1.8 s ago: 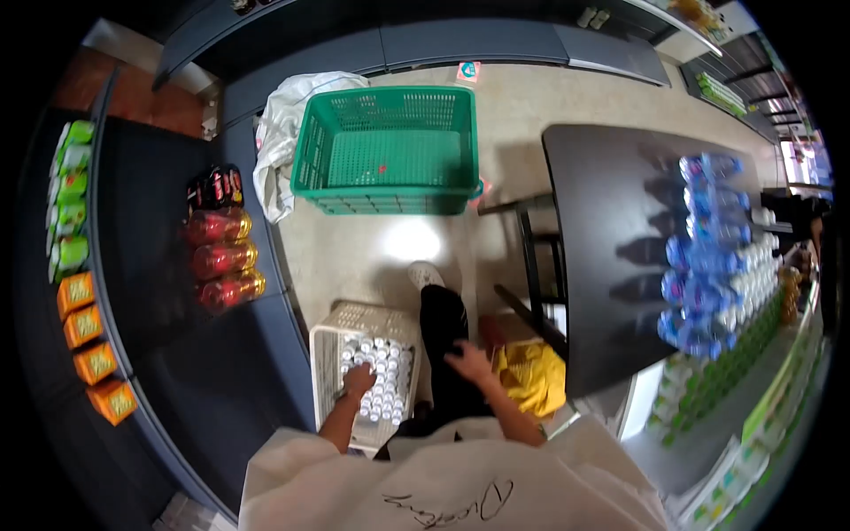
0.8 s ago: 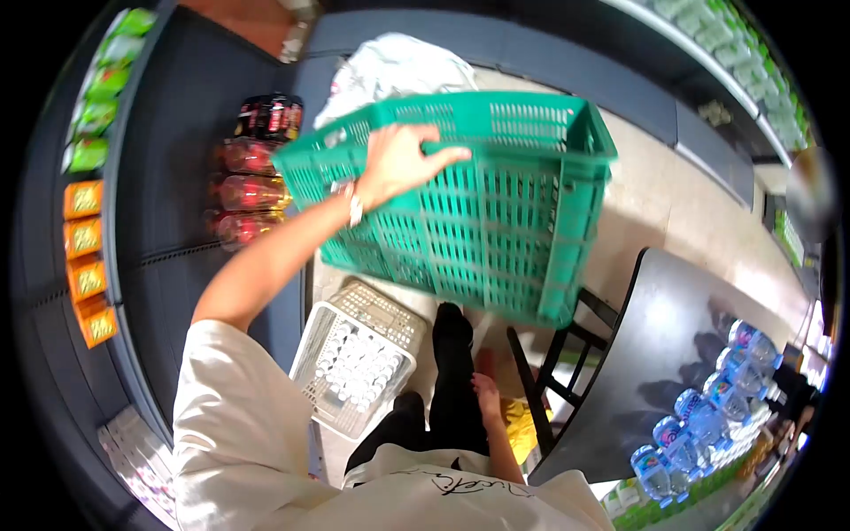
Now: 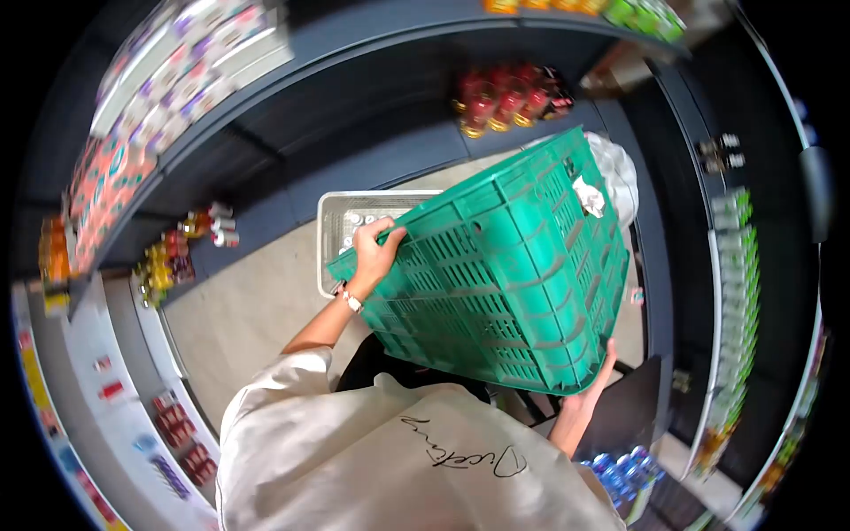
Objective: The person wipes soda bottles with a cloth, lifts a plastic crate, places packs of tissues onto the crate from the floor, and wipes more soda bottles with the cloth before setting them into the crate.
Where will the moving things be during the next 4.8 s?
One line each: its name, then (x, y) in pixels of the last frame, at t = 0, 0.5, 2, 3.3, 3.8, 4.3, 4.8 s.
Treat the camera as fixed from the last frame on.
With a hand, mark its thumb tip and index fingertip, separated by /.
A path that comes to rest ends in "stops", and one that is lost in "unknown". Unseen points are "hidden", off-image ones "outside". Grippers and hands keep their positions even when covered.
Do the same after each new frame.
green plastic crate: (491, 272) (359, 234) (350, 244) (318, 258) (365, 237) (364, 224) (365, 213)
left hand: (401, 229)/(391, 237) (305, 212)/(305, 210) (249, 336)/(254, 321) (298, 319)/(296, 322) (301, 287)/(292, 280) (281, 238)/(284, 241) (331, 325)/(345, 325)
right hand: (611, 341)/(592, 326) (421, 258)/(429, 258) (326, 245)/(370, 238) (444, 307)/(459, 300) (491, 246)/(502, 256) (488, 229)/(485, 234) (395, 121)/(414, 123)

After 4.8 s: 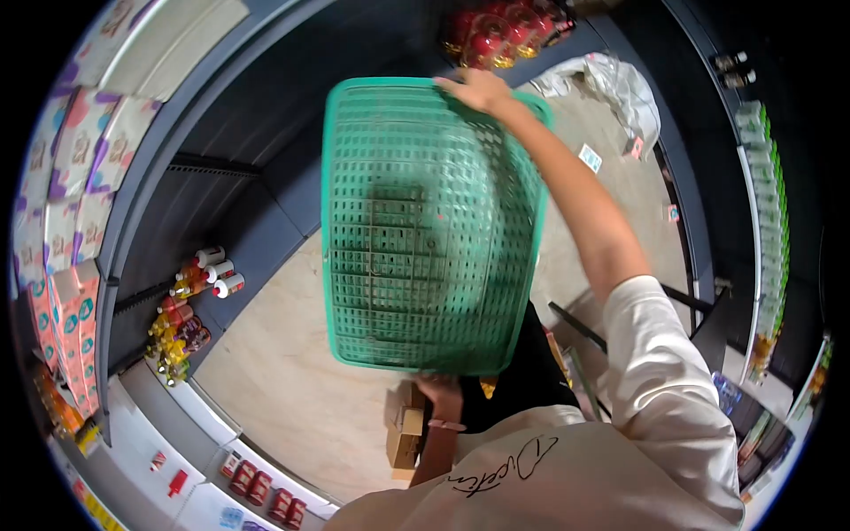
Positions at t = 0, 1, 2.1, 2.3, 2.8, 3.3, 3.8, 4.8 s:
green plastic crate: (432, 223) (454, 231) hidden hidden hidden hidden hidden hidden
pink tissue pack: hidden (671, 213) (671, 213) (671, 213) (671, 213) (673, 213) (655, 208) (634, 162)
pink tissue pack: hidden hidden hidden hidden hidden hidden (642, 191) (598, 121)
pink tissue pack: (590, 159) (590, 159) (590, 159) (590, 159) (590, 159) (590, 159) (590, 159) (614, 133)
left hand: (416, 367)/(428, 358) (518, 303)/(498, 316) (710, 165)/(709, 159) (723, 176)/(721, 169) (664, 179)/(662, 170) (667, 179)/(667, 176) (657, 192)/(657, 186) (626, 118)/(620, 119)
right hand: (435, 82)/(454, 79) (638, 292)/(635, 291) (728, 241)/(722, 244) (719, 226)/(715, 229) (660, 213)/(661, 225) (671, 208)/(679, 216) (661, 205)/(662, 211) (644, 160)/(636, 157)

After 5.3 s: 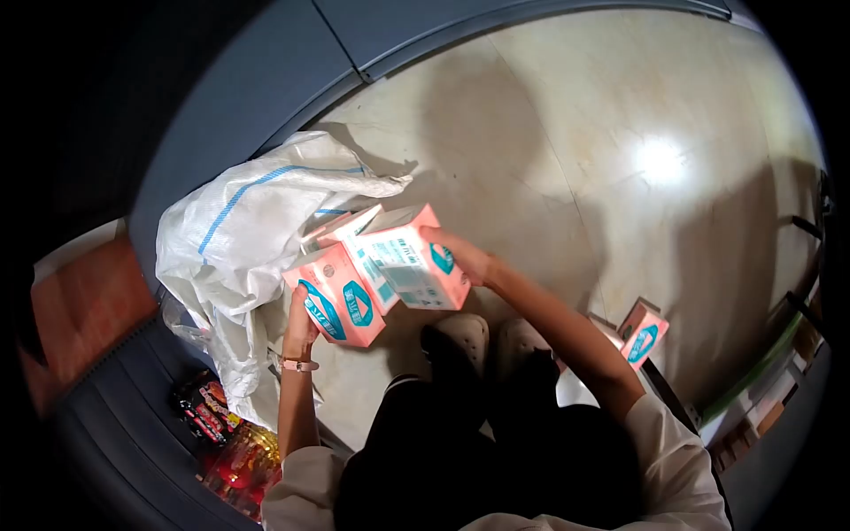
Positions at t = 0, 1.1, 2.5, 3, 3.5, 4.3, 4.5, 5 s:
pink tissue pack: (428, 259) hidden outside stops
pink tissue pack: (337, 295) hidden outside stops
pink tissue pack: (377, 265) hidden outside stops
pink tissue pack: (340, 228) hidden outside stops
pink tissue pack: (641, 336) (641, 336) (641, 336) (641, 336) (625, 362) outside outside outside
pink tissue pack: (598, 335) (598, 335) (598, 335) (598, 335) (582, 356) outside outside outside

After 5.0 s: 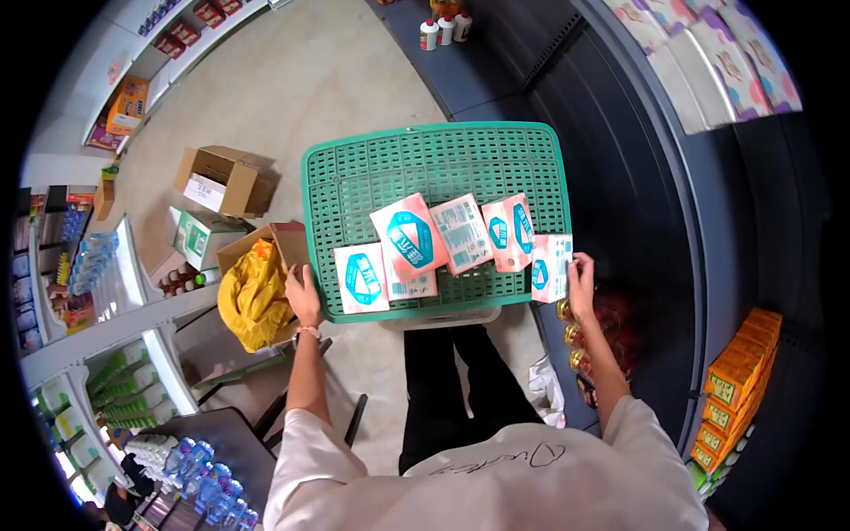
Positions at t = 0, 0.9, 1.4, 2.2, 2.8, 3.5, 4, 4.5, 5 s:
green plastic crate: (436, 219) (400, 201) (372, 146) (365, 139) stops
pink tissue pack: (551, 267) (515, 236) (480, 118) stops
left hand: (305, 267)/(297, 265) (284, 265)/(282, 271) (272, 210)/(273, 220) (204, 257)/(213, 266) (200, 192)/(203, 194) (198, 85)/(200, 91) (191, 29)/(195, 27) (202, 12)/(204, 17) outside
right hand: (572, 264)/(576, 253) (535, 206)/(516, 205) (492, 95)/(500, 100) (470, 327)/(469, 336) (356, 250)/(363, 257) (270, 73)/(293, 86) outside unknown

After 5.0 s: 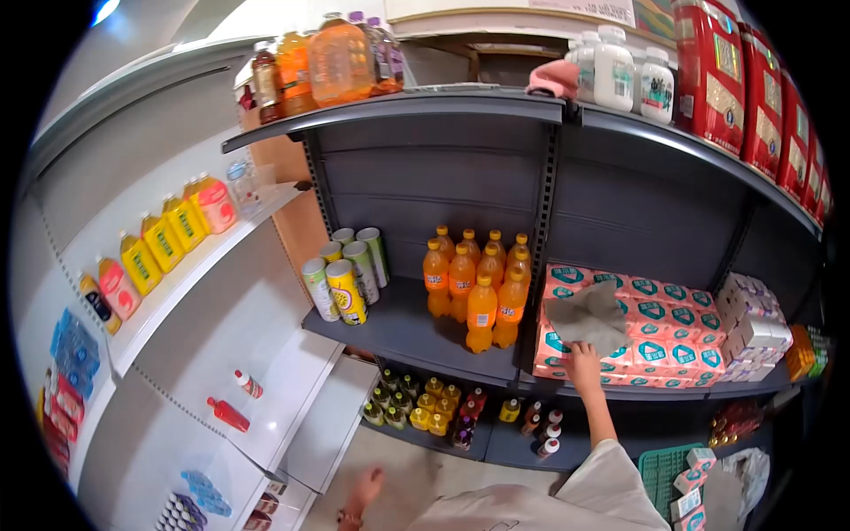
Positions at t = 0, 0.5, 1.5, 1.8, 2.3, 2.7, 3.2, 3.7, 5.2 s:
gray and pink cloth: (588, 317) (587, 322) outside outside outside hidden hidden hidden hidden
orange soda bottle: (481, 316) (482, 312) outside outside outside outside outside hidden hidden
left hand: (384, 471)/(381, 467) (479, 330)/(463, 296) outside outside outside outside outside outside unknown
right hand: (561, 360)/(570, 340) (570, 349)/(576, 347) outside outside unknown

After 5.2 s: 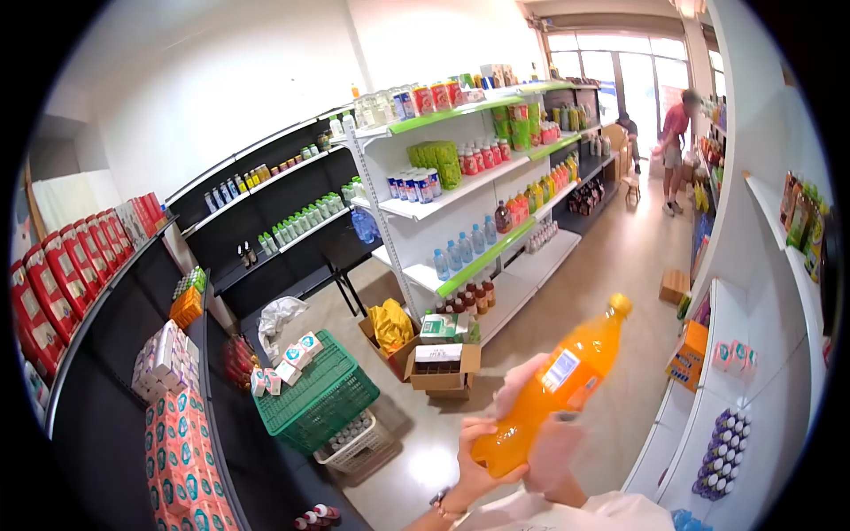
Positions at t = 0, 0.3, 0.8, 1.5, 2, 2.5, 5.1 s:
gray and pink cloth: (547, 431) (606, 410) (536, 417) (524, 426) (560, 425) (535, 438) hidden
orange soda bottle: (555, 388) (546, 449) (550, 413) (546, 418) (552, 431) (502, 452) hidden
left hand: (530, 465)/(498, 424) (521, 496)/(503, 468) (513, 482)/(498, 478) (467, 465)/(497, 455) (524, 513)/(512, 466) (527, 501)/(523, 474) unknown
right hand: (622, 380)/(572, 371) (651, 369)/(612, 357) (597, 388)/(564, 376) (549, 405)/(529, 380) (561, 415)/(543, 379) (533, 460)/(508, 414) unknown

